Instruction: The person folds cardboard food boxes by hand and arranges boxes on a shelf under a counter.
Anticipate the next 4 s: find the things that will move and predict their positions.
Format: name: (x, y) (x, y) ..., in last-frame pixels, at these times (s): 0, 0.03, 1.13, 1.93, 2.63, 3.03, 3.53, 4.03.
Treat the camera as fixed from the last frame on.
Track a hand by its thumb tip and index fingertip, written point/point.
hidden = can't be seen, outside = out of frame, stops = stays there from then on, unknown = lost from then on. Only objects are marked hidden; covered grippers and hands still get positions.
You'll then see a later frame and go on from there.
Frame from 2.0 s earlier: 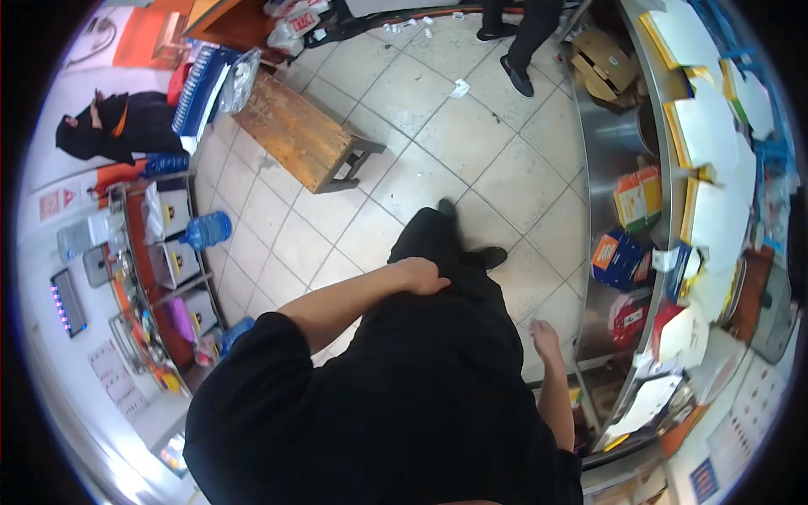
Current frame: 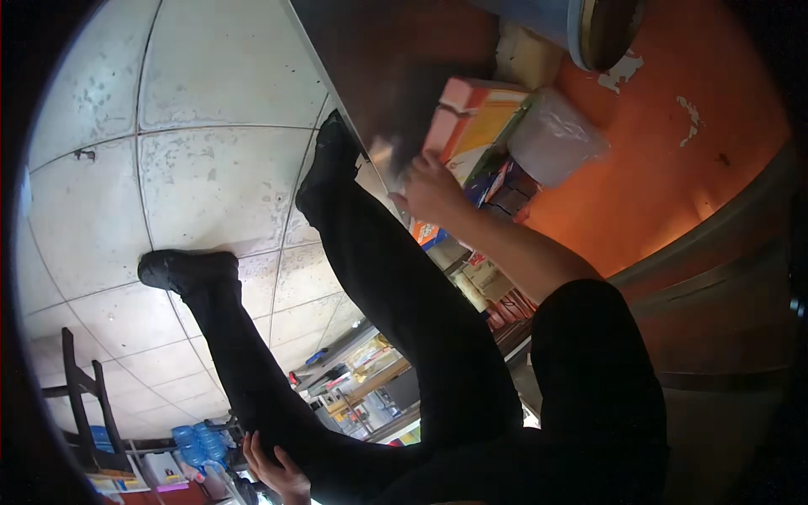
orange, yellow and green food boxes: (472, 126) (471, 126) (461, 134) (446, 140) (415, 120) stops
stack of brown cardboard pieces: (526, 57) (526, 57) (526, 57) (526, 57) (522, 43) (523, 57) (520, 42) (519, 44)
right hand: (393, 190)/(412, 177) (391, 194)/(408, 181) (552, 66)/(557, 63) (461, 61)/(466, 69) (508, 51)/(535, 44) (528, 67)/(544, 57) (513, 51)/(525, 48) (518, 49)/(529, 47)

